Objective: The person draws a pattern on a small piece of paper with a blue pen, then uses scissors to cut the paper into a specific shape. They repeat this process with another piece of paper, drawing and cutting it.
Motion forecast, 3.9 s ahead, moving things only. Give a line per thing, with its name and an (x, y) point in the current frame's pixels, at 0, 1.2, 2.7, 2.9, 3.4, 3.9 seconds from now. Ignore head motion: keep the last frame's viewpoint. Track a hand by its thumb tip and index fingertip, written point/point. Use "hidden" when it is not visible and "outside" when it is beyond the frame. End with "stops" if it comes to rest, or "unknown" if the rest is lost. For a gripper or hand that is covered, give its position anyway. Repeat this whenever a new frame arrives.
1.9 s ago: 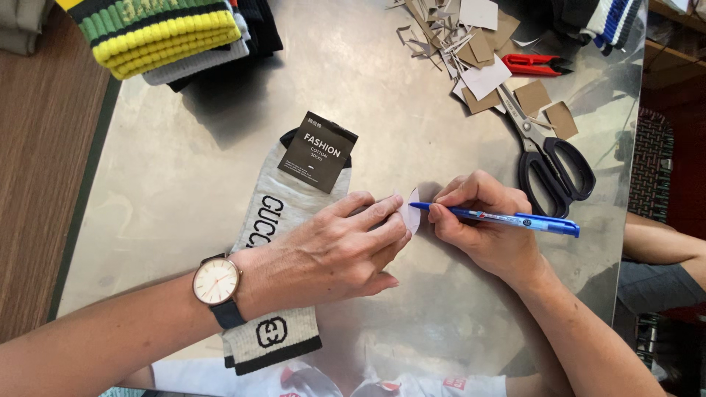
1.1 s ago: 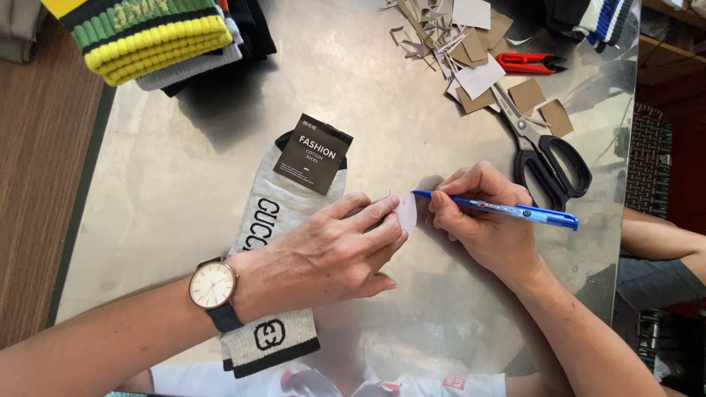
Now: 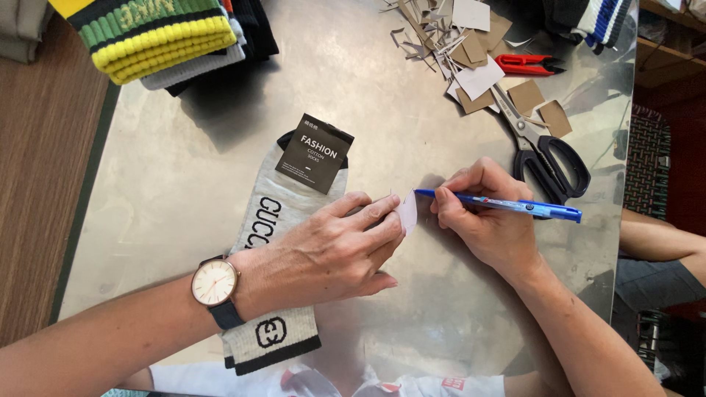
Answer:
blue ballpoint pen: (499, 204) (502, 221) (491, 220) (490, 219) (494, 233) (503, 216)
left hand: (389, 284)/(386, 234) (387, 283)/(377, 240) (386, 286)/(376, 245) (386, 286)/(372, 248) (385, 286)/(374, 245) (384, 284)/(388, 236)
right hand: (439, 192)/(452, 194) (439, 212)/(461, 214) (429, 211)/(446, 212) (428, 209)/(445, 210) (431, 230)/(450, 228) (443, 210)/(453, 209)

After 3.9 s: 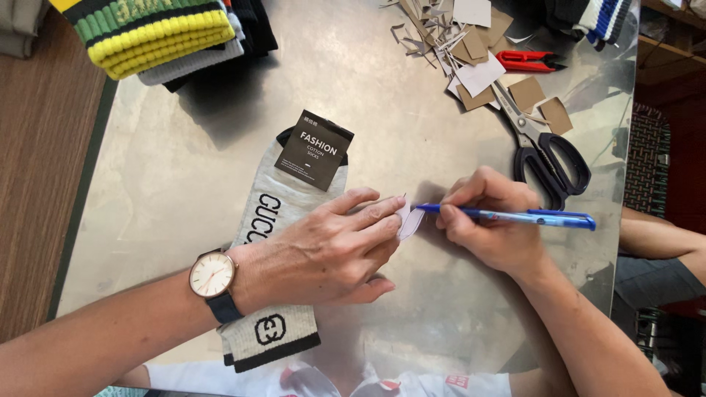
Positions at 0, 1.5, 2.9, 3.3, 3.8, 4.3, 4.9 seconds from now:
blue ballpoint pen: (504, 215) (493, 213) (486, 222) (483, 226) (482, 229) (487, 231) (492, 227)
left hand: (385, 282)/(389, 235) (381, 286)/(381, 241) (382, 285)/(388, 234) (381, 285)/(389, 234) (361, 276)/(390, 238) (354, 274)/(398, 234) (359, 288)/(404, 230)
right hand: (444, 209)/(454, 207) (438, 199)/(449, 196) (426, 213)/(439, 211) (424, 221)/(437, 216) (423, 232)/(439, 225) (428, 238)/(446, 234) (435, 229)/(453, 223)

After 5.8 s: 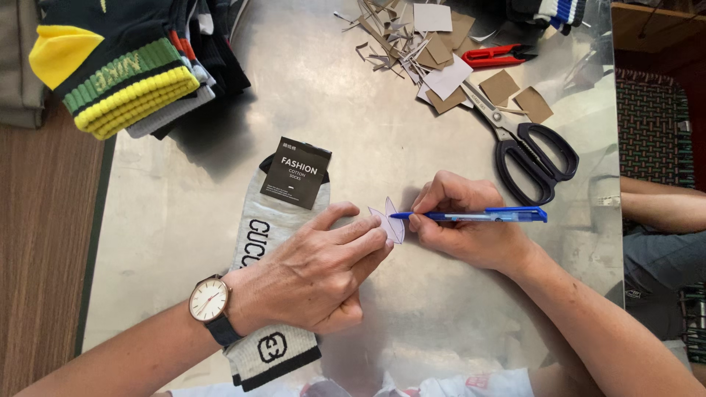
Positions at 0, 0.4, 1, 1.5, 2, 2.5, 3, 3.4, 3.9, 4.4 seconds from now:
right hand: (414, 221)/(428, 215) (416, 210)/(428, 207) (413, 221)/(427, 214) (422, 230)/(433, 226) (417, 232)/(430, 227) (418, 217)/(430, 213) (415, 223)/(426, 217) (423, 231)/(435, 227) (420, 235)/(436, 230) (420, 223)/(431, 219)

